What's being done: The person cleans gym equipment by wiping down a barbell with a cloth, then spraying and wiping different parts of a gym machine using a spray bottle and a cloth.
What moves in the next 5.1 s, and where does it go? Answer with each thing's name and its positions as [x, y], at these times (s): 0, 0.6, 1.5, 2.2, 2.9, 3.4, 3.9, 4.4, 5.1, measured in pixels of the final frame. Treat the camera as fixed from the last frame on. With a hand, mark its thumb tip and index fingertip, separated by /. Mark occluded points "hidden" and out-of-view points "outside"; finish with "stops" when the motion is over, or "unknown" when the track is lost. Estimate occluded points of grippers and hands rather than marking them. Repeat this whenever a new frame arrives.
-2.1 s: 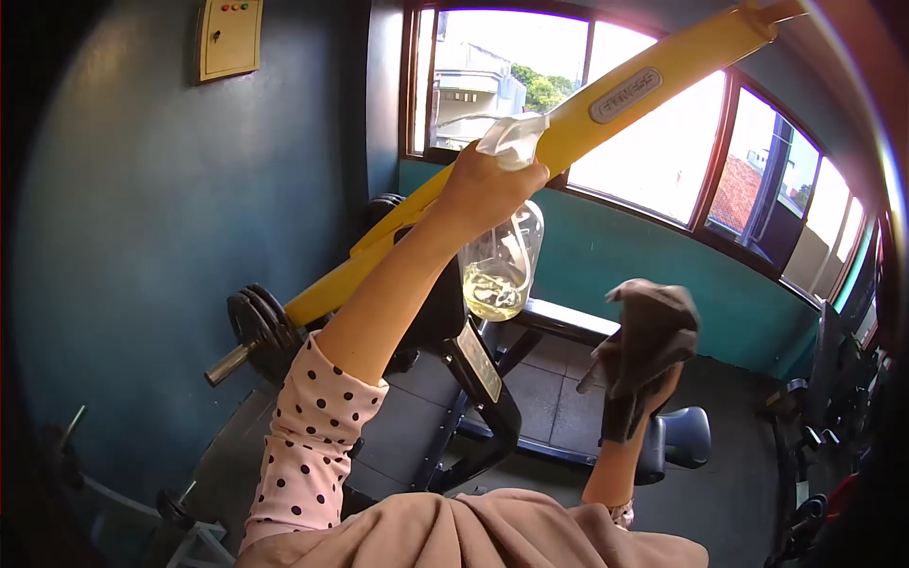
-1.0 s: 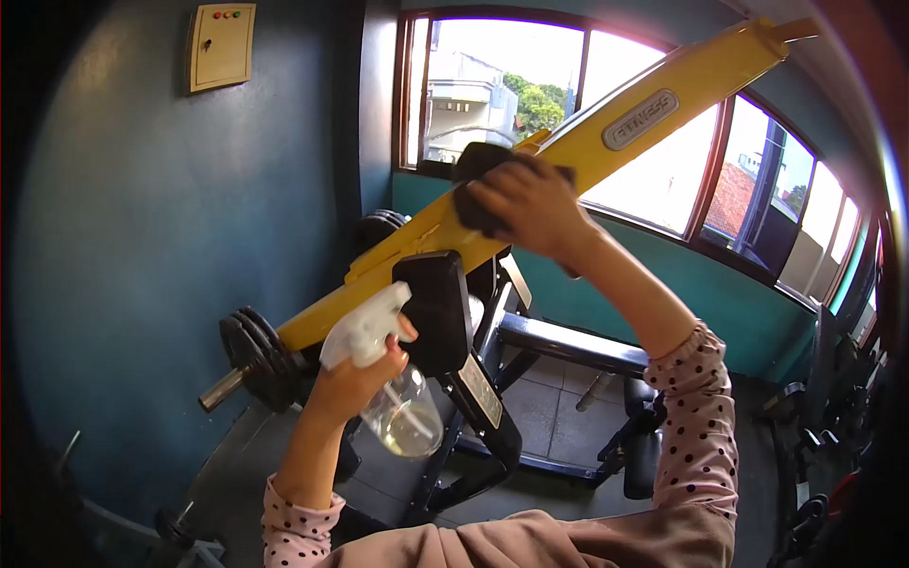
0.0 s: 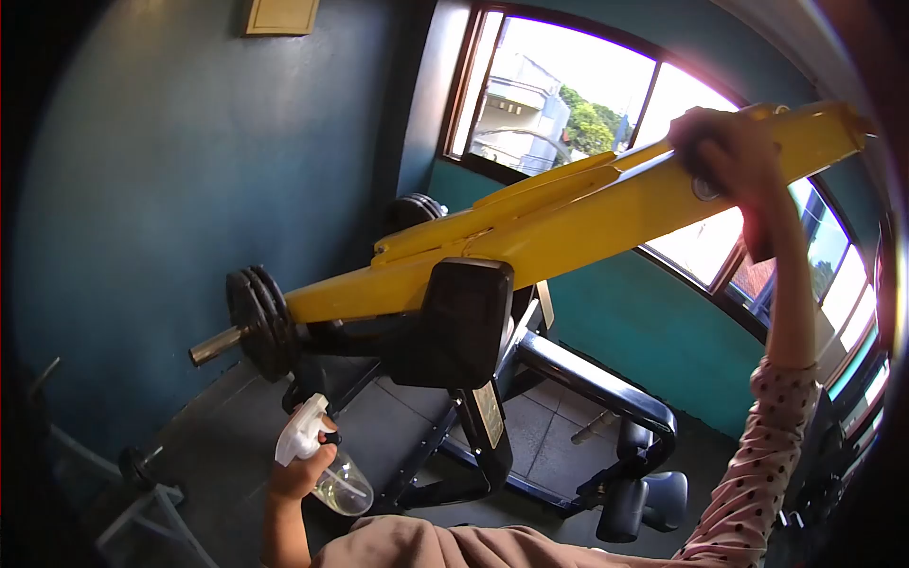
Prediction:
clear spray bottle with white trigger: [330, 466] [303, 486] [234, 378] [238, 388] [289, 382] [299, 385] [309, 366] [273, 355] [234, 385]
dark grey cleaning cloth: [717, 168] [457, 237] [532, 198] [390, 261] [591, 167] [698, 180] [699, 211] [393, 243] [331, 278]
left hand: [332, 451]/[327, 422] [304, 470]/[294, 439] [239, 369]/[242, 350] [243, 377]/[247, 359] [295, 372]/[301, 358] [307, 374]/[313, 357] [321, 353]/[331, 321] [287, 342]/[289, 319] [242, 377]/[242, 360]
right hand: [702, 143]/[684, 135] [419, 256]/[426, 243] [514, 204]/[520, 192] [360, 288]/[366, 265] [582, 223]/[581, 167] [708, 197]/[715, 152] [715, 201]/[719, 181] [384, 245]/[396, 237] [298, 297]/[303, 288]

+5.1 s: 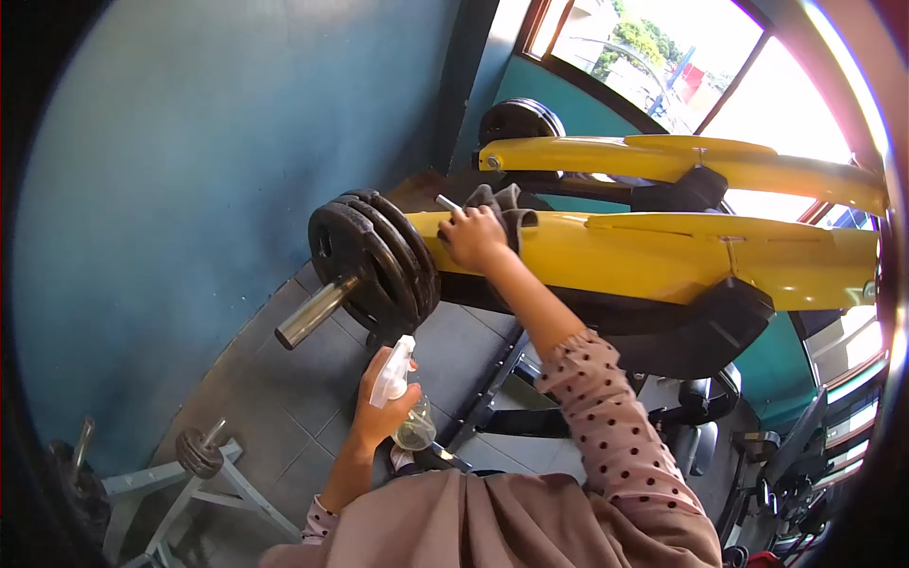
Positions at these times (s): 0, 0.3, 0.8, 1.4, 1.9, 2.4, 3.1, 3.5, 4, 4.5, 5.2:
clear spray bottle with white trigger: [406, 405] [401, 452] [401, 488] [354, 397] [358, 366] [376, 371] [402, 423] [425, 454] [372, 458] [317, 425] [290, 424]
dark grey cleaning cloth: [497, 220] [521, 238] [672, 250] [481, 229] [608, 236] [524, 219] [529, 234] [665, 243] [519, 236] [523, 217] [319, 312]
left hand: [414, 388]/[411, 366] [405, 432]/[400, 411] [400, 469]/[395, 452] [361, 380]/[356, 355] [367, 351]/[366, 330] [388, 356]/[388, 334] [412, 405]/[407, 385] [439, 435]/[434, 414] [379, 434]/[370, 417] [321, 391]/[312, 381] [295, 412]/[278, 395]
right hand: [448, 244]/[451, 230] [497, 264]/[483, 235] [650, 273]/[654, 227] [446, 253]/[440, 234] [607, 263]/[592, 237] [506, 241]/[498, 224] [521, 262]/[506, 238] [655, 260]/[645, 233] [491, 230]/[486, 222] [488, 231]/[522, 213] [308, 311]/[298, 289]

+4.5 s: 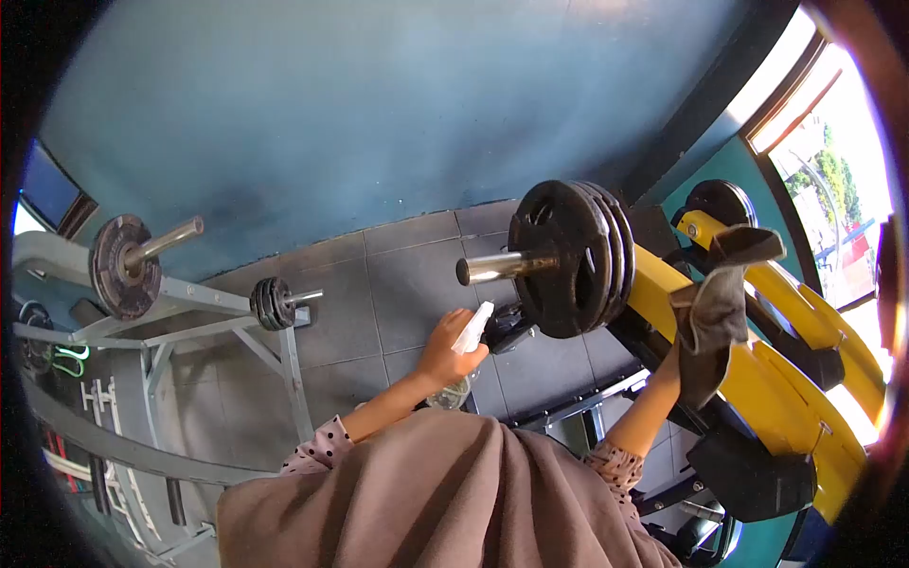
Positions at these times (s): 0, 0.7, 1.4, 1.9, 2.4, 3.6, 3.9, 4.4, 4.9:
clear spray bottle with white trigger: [454, 369] [430, 353] [424, 402] [440, 399] [431, 406] [392, 195] [434, 157] [515, 139] [574, 149]
dark grey cleaning cloth: [714, 305] [509, 270] [498, 254] [482, 254] [504, 274] [512, 240] [512, 245] [518, 234] [528, 227]
left hand: [479, 342]/[478, 329] [441, 345]/[437, 321] [427, 387]/[419, 372] [447, 389]/[439, 372] [434, 396]/[427, 379] [398, 195]/[406, 176] [442, 161]/[455, 147] [516, 148]/[539, 146] [575, 156]/[591, 161]
right hand: [686, 298]/[714, 300] [499, 262]/[501, 237] [475, 272]/[482, 243] [469, 278]/[477, 245] [473, 247]/[485, 246] [497, 266]/[515, 244] [503, 262]/[516, 242] [502, 251]/[516, 236] [510, 218]/[528, 223]

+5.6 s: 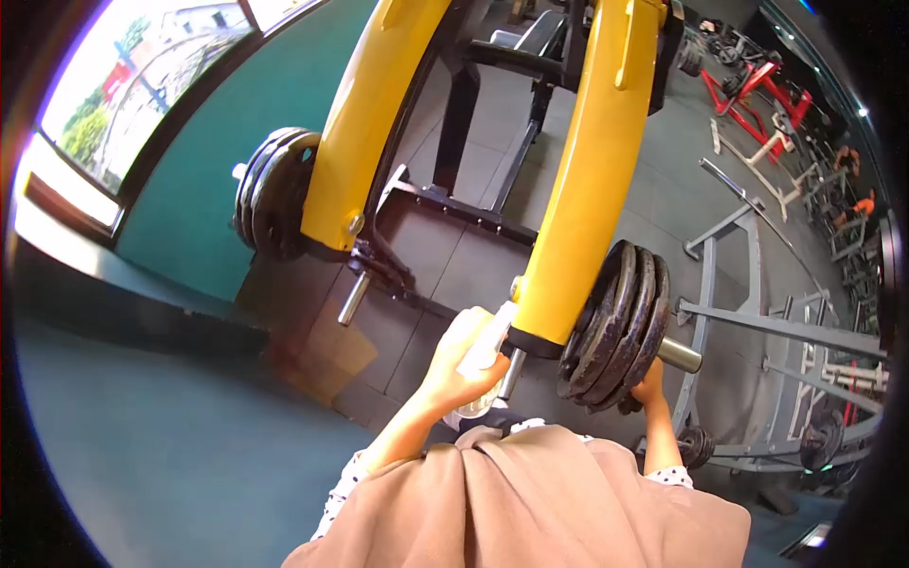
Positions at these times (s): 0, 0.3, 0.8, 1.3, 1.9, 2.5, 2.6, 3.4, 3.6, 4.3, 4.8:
clear spray bottle with white trigger: [481, 369] [493, 329] [518, 216] [485, 186] [417, 179] [406, 178] [409, 181] [429, 194] [442, 196] [406, 186] [389, 192]
dark grey cleaning cloth: [629, 402] [661, 395] [704, 383] [665, 214] [592, 87] [607, 145] [621, 114] [654, 33] [640, 82] [596, 47] [594, 1]
left hand: [491, 352]/[505, 317] [507, 316]/[524, 281] [535, 206]/[538, 186] [495, 184]/[512, 143] [429, 173]/[437, 154] [416, 174]/[426, 152] [418, 178]/[427, 157] [437, 190]/[444, 171] [452, 194]/[460, 176] [413, 185]/[420, 164] [396, 191]/[402, 167]
right hand: [621, 368]/[623, 356] [620, 362]/[623, 351] [736, 410]/[732, 389] [593, 207]/[652, 195] [569, 97]/[586, 57] [622, 144]/[649, 134] [636, 111]/[655, 95] [653, 45]/[655, 20] [634, 100]/[645, 73] [569, 48]/[570, 36] [576, 6]/outside

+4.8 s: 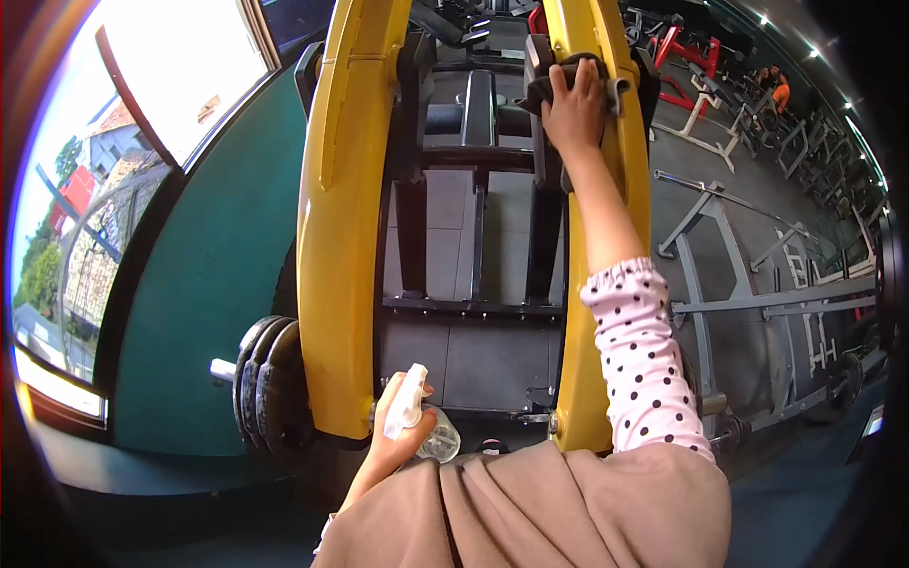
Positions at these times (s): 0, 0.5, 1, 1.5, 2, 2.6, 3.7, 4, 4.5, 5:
clear spray bottle with white trigger: [425, 420] [467, 416] [459, 409] [451, 418] [425, 417] [440, 420] [465, 431] [475, 436] [496, 430] [528, 443]
dark grey cleaning cloth: [568, 88] [590, 303] [596, 230] [569, 378] [579, 188] [569, 140] [612, 246] [606, 325] [588, 415] [636, 425]
left hand: [430, 415]/[426, 387] [475, 411]/[476, 387] [467, 405]/[467, 380] [461, 413]/[462, 390] [431, 412]/[429, 386] [449, 414]/[448, 390] [472, 429]/[473, 403] [479, 434]/[483, 406] [505, 430]/[514, 405] [538, 453]/[578, 432]
right hand: [545, 97]/[554, 66] [564, 341]/[583, 307] [577, 231]/[593, 194] [553, 410]/[546, 395] [569, 201]/[554, 183] [564, 145]/[550, 122] [617, 252]/[649, 222] [598, 362]/[632, 336] [607, 447]/[618, 417] [663, 388]/[669, 375]

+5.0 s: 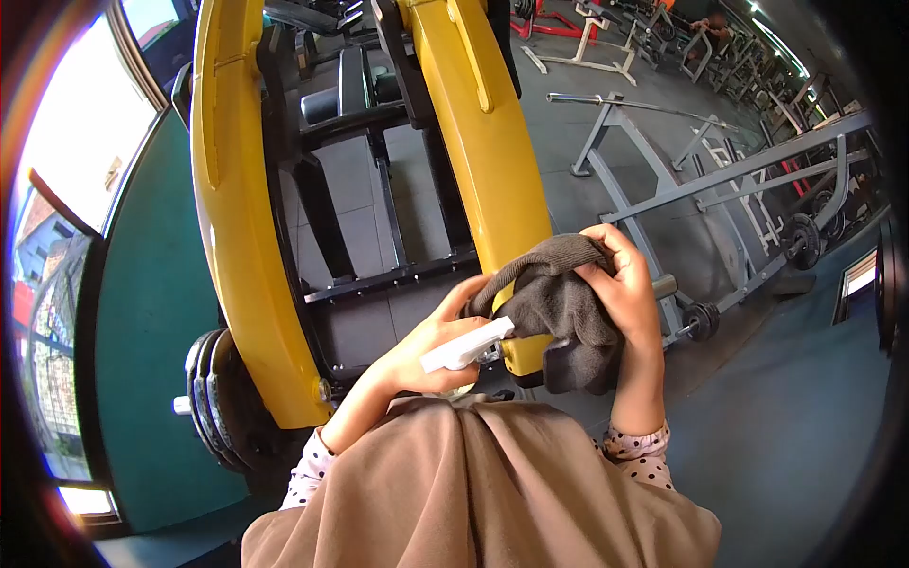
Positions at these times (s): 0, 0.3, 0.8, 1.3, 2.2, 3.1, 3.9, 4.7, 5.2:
clear spray bottle with white trigger: [454, 358] [422, 349] [362, 351] [345, 385] [345, 374] [293, 334] [244, 364] [250, 319] [312, 378]
dark grey cleaning cloth: [561, 305] [556, 287] [447, 324] [397, 360] [497, 197] [329, 310] [351, 331] [374, 323] [424, 289]
left hand: [469, 366]/[503, 331] [435, 354]/[465, 310] [362, 343]/[374, 287] [354, 384]/[379, 335] [359, 373]/[366, 320] [302, 316]/[311, 258] [258, 361]/[259, 284] [239, 281]/[253, 232] [312, 372]/[340, 321]
right hand: [574, 259]/[577, 244] [589, 267]/[593, 241] [507, 351]/[495, 318] [411, 340]/[405, 319] outside [340, 252]/[328, 254] [429, 250]/[428, 232] [409, 286]/[400, 285] [425, 295]/[410, 282]

